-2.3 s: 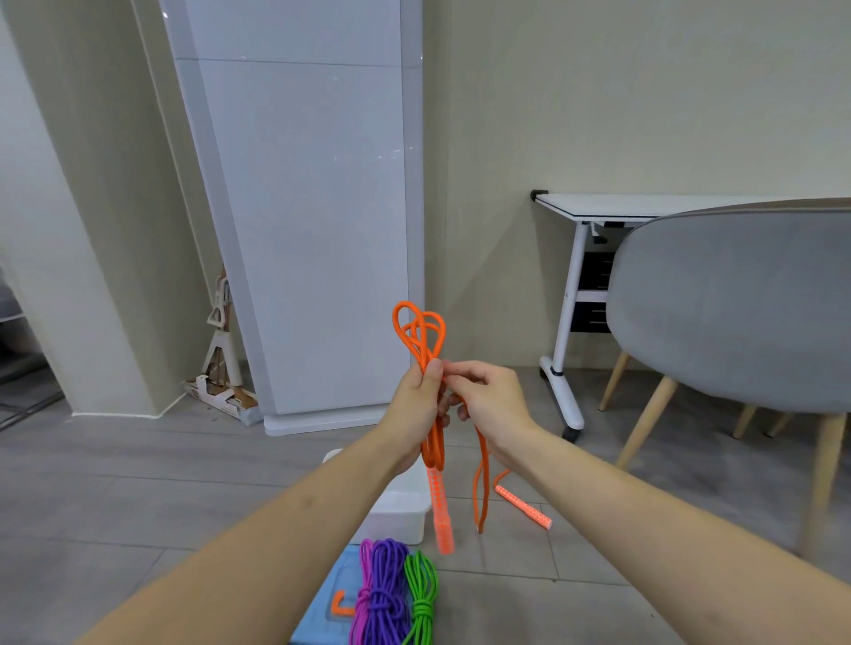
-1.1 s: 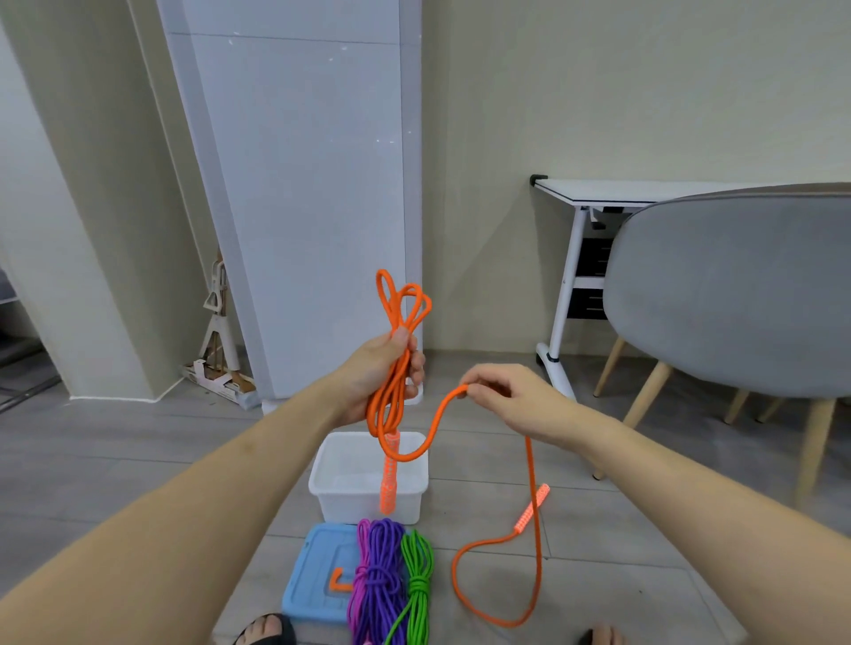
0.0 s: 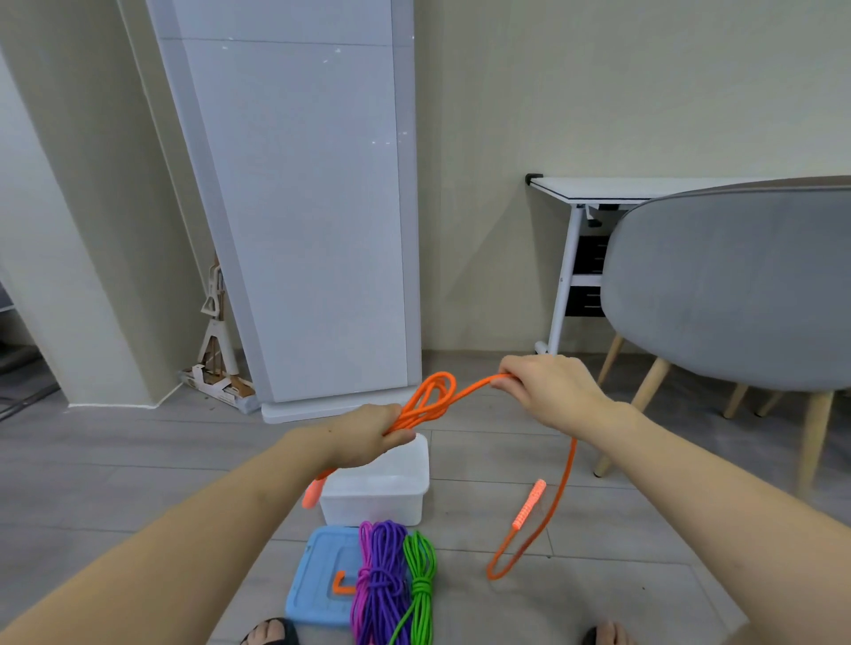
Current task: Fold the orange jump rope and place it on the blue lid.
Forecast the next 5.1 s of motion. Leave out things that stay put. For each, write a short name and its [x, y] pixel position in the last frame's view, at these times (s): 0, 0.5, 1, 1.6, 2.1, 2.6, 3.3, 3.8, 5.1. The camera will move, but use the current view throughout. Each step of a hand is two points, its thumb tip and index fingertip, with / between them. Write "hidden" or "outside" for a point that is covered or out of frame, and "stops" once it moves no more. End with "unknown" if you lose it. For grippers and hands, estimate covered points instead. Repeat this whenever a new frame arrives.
orange jump rope: [407, 418] [388, 402] [418, 381] [408, 370] [344, 339] [345, 355] [426, 403] [427, 445] [447, 438]
left hand: [412, 432]/[392, 437] [414, 391]/[405, 406] [433, 359]/[433, 372] [414, 346]/[424, 357] [348, 306]/[355, 319] [356, 317]/[362, 331] [445, 381]/[462, 398] [435, 482]/[421, 461] [438, 452]/[435, 436]
right hand: [493, 376]/[508, 378] [542, 339]/[530, 353] [457, 359]/[458, 354] [434, 370]/[440, 370] [479, 412]/[493, 433] [497, 403]/[498, 419] [452, 380]/[448, 391] [475, 411]/[476, 407] [446, 413]/[443, 414]

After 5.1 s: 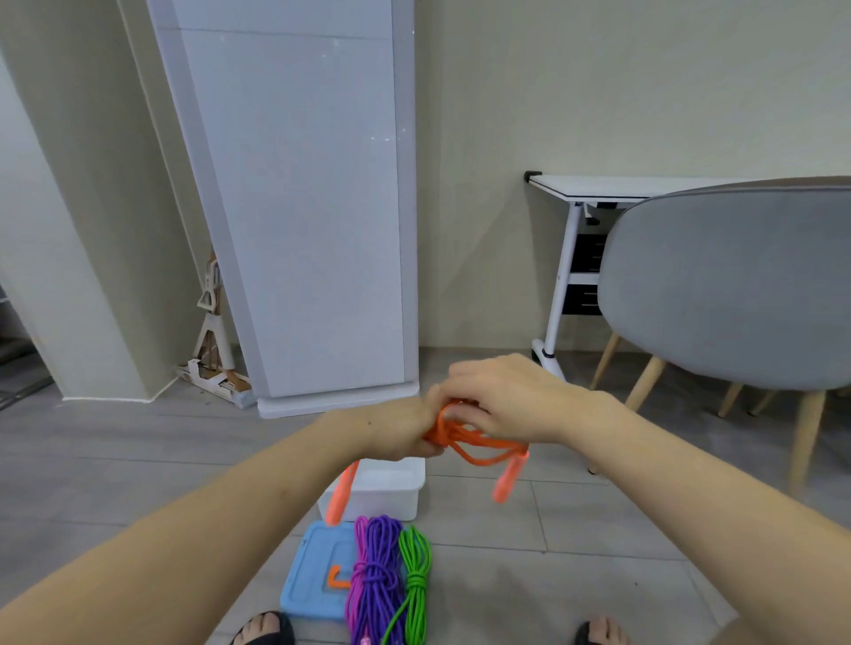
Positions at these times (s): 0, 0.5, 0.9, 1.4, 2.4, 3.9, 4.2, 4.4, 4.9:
orange jump rope: [444, 432] [459, 361] [410, 356] [401, 348] [469, 415] [436, 344] [429, 341] stops
left hand: [435, 446]/[431, 430] [486, 390]/[469, 313] [424, 376]/[413, 334] [409, 363]/[388, 332] [484, 459]/[478, 409] [435, 309]/[446, 326] [426, 300]/[440, 320] [420, 299]/[434, 321] [433, 309]/[441, 337]
right hand: [443, 407]/[440, 408] [468, 356]/[470, 358] [456, 371]/[451, 385] [460, 364]/[459, 388] [470, 380]/[486, 397] [461, 360]/[469, 369] [433, 357]/[438, 378] [420, 396]/[427, 378] [433, 400]/[458, 388]

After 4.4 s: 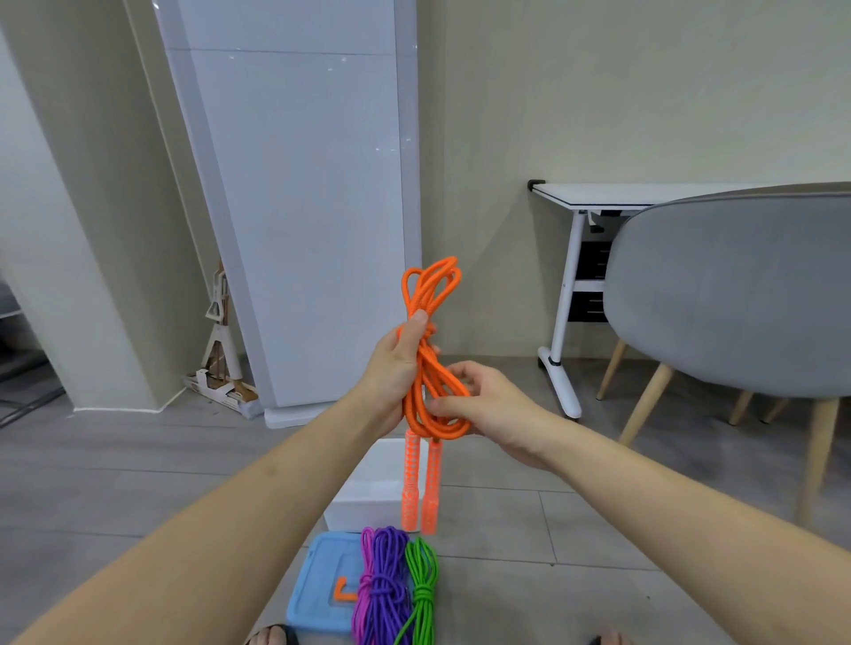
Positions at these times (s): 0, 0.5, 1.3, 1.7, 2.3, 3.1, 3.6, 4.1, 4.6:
orange jump rope: [429, 354] [433, 358] [430, 339] [419, 334] [434, 349] [425, 368] [411, 345] [401, 334] [449, 358]
left hand: [423, 310]/[438, 332] [437, 320]/[445, 348] [421, 302]/[444, 325] [406, 299]/[430, 319] [436, 316]/[445, 338] [412, 329]/[421, 364] [392, 314]/[402, 337] [381, 295]/[397, 314] [430, 311]/[462, 358]
right hand: [424, 407]/[431, 389] [438, 411]/[462, 399] [440, 461]/[437, 427] [491, 366]/[495, 361] [528, 302]/[520, 298] [436, 381]/[456, 373] [426, 417]/[432, 374] [461, 441]/[464, 438] [486, 304]/[454, 328]

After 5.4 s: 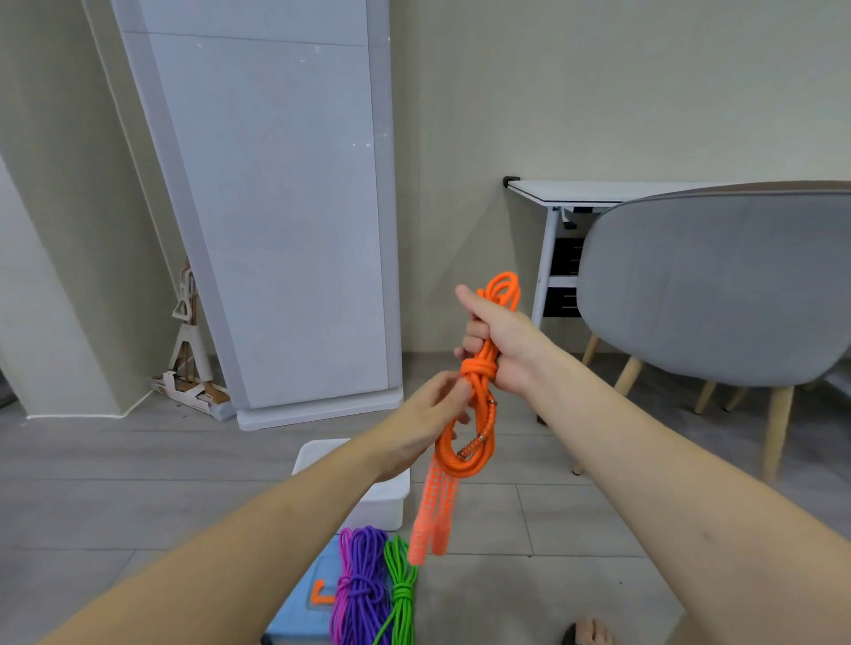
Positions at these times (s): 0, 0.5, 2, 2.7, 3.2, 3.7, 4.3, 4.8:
orange jump rope: [479, 375] [481, 358] [491, 358] [496, 358] [495, 360] [480, 350] [478, 361] [465, 412]
left hand: [476, 380]/[477, 392] [466, 454]/[480, 445] [434, 414]/[443, 409] [438, 413]/[450, 402] [434, 411]/[442, 398] [432, 423]/[440, 418] [449, 426]/[460, 442] [456, 359]/[468, 373]
right hand: [456, 290]/[483, 312] [469, 299]/[473, 315] [530, 288]/[533, 304] [520, 296]/[534, 307] [511, 304]/[530, 310] [523, 283]/[516, 293] [509, 272]/[483, 298] [451, 347]/[454, 362]

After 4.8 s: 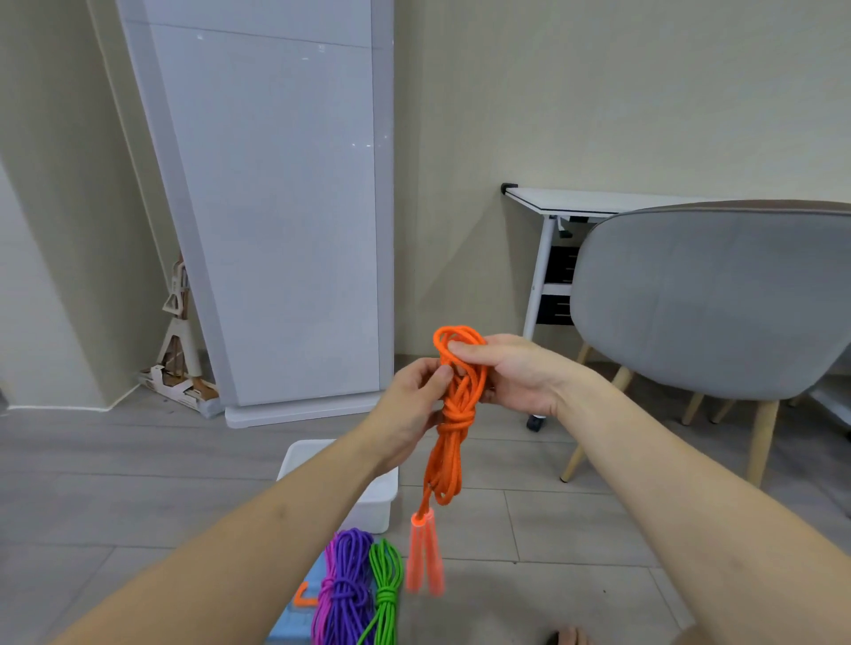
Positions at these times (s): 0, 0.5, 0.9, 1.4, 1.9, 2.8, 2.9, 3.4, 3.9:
orange jump rope: [456, 416] [451, 426] [445, 440] [391, 441] [427, 445] [487, 354] [478, 351] [408, 429] [357, 523]
left hand: [449, 363]/[460, 377] [462, 362]/[470, 375] [451, 389]/[453, 381] [407, 374]/[404, 390] [409, 386]/[418, 383] [457, 457]/[451, 452] [453, 454]/[446, 448] [400, 519]/[392, 514] [361, 595]/[360, 580]
right hand: [445, 351]/[447, 366] [447, 371]/[443, 373] [448, 370]/[450, 379] [403, 398]/[420, 415] [415, 383]/[434, 401] [528, 264]/[510, 270] [512, 262]/[495, 265] [402, 373]/[409, 364] [339, 504]/[360, 481]

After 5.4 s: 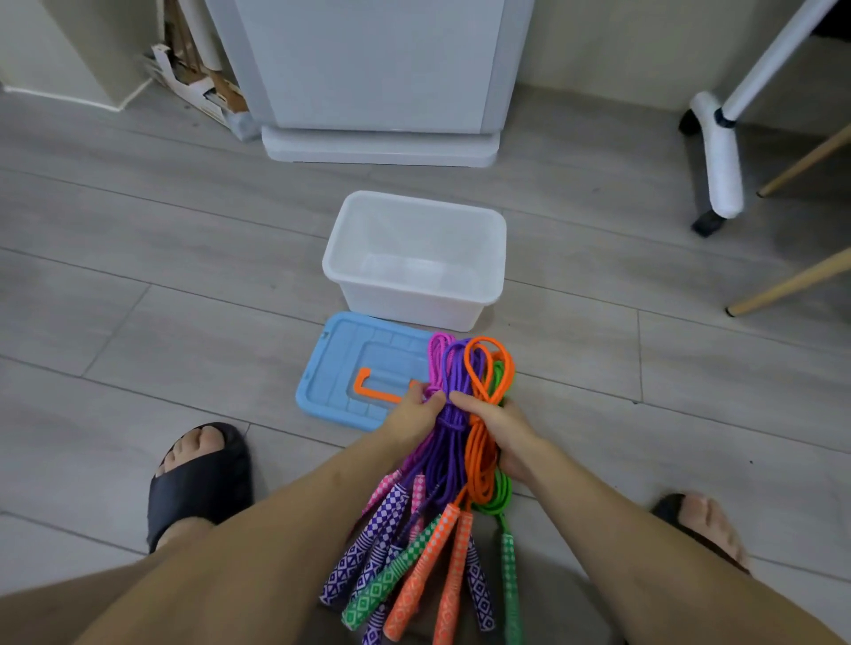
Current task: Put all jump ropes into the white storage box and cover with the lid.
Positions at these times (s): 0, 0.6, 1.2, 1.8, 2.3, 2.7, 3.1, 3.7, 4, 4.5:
orange jump rope: [483, 432] [538, 409] [720, 7] outside [472, 117] [468, 138] [458, 190] [493, 217] [483, 201] [417, 196]
bunch of pink, purple and green jump ropes: [451, 432] [508, 441] hidden outside [444, 2] [449, 43] [441, 115] [446, 178] [431, 182] [404, 207]
left hand: [446, 387]/[436, 392] [479, 363]/[502, 349] outside [469, 49]/outside [445, 237]/[406, 168] [410, 218]/[395, 169] [372, 198]/[382, 190] [373, 254]/[368, 226] [385, 266]/[371, 259] [361, 263]/[356, 231]
right hand: [445, 400]/[448, 395] [489, 371]/[488, 356] outside outside outside/[463, 19] [473, 36]/[471, 62] [467, 109]/[460, 128] [472, 163]/[490, 162] [447, 165]/[473, 151] [409, 214]/[422, 182]

